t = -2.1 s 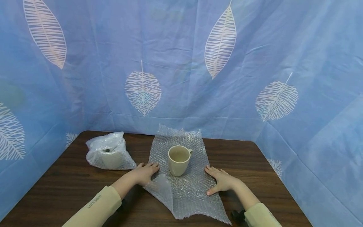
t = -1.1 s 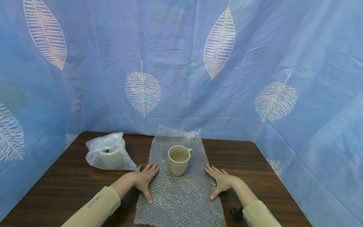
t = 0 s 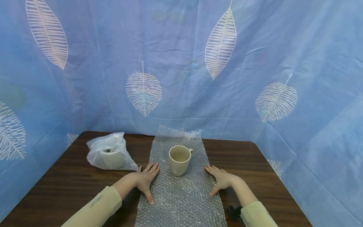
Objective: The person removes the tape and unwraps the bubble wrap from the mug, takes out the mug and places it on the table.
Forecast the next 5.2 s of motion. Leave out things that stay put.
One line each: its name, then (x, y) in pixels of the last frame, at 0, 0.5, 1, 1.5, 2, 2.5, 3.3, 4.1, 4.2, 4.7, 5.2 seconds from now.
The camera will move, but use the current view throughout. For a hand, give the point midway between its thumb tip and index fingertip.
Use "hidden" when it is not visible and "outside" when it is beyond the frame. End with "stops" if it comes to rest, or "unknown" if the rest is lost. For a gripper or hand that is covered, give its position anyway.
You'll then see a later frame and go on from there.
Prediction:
right hand: (211, 180) (209, 169) (205, 156) (201, 150) (199, 148) (197, 148) (195, 152) (197, 156) (197, 156) (198, 160) (197, 162)

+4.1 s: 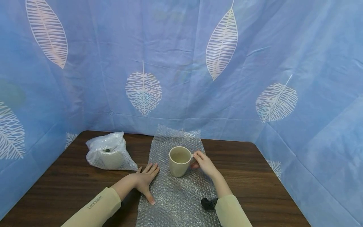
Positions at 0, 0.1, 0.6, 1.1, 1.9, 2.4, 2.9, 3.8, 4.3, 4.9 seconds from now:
beige ceramic mug: (180, 161) (180, 161) (179, 161) (179, 161) (182, 159) (185, 155) (191, 150) (206, 146) (215, 146) (225, 147)
right hand: (197, 156) (197, 157) (198, 160) (197, 163) (200, 162) (203, 160) (209, 156) (224, 155) (232, 156) (240, 157)

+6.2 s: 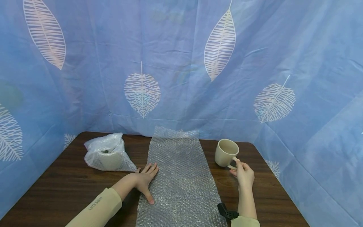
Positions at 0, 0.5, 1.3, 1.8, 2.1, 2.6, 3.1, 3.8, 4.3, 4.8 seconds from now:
right hand: (241, 162) (240, 164) (240, 165) (240, 165) (239, 165) (241, 164) (244, 156) (232, 148) (213, 146) (195, 147)

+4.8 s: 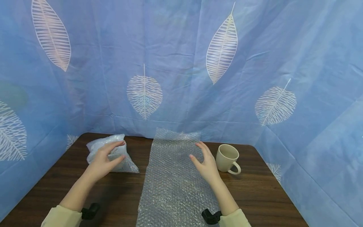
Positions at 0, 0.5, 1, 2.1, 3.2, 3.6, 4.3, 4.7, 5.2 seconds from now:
left hand: (129, 149) (114, 144) (105, 142) (98, 137) (97, 141) (97, 142) (99, 143) (102, 143) (105, 143)
right hand: (196, 149) (176, 152) (161, 155) (141, 158) (131, 159) (130, 160) (127, 160) (129, 160) (132, 160)

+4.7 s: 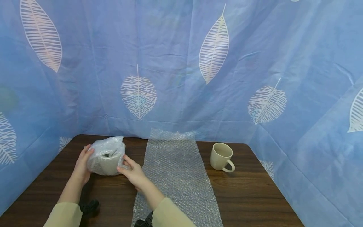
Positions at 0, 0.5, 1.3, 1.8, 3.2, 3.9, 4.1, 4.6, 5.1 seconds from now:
bubble-wrapped white mug: (106, 156) (108, 155) (115, 154) (122, 154) (145, 154) (160, 156) (163, 156) (171, 157) (175, 157)
left hand: (96, 144) (99, 144) (106, 144) (112, 145) (136, 149) (151, 152) (155, 153) (164, 153) (167, 153)
right hand: (124, 161) (127, 160) (134, 159) (142, 158) (168, 160) (182, 160) (185, 161) (193, 162) (196, 160)

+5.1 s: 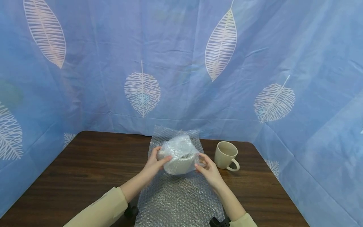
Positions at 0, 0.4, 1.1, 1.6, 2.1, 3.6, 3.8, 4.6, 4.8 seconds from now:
left hand: (171, 151) (172, 151) (172, 154) (171, 153) (171, 151) (177, 151) (177, 151) (182, 151) (182, 151)
right hand: (200, 159) (200, 159) (200, 160) (202, 160) (204, 157) (195, 148) (195, 150) stops

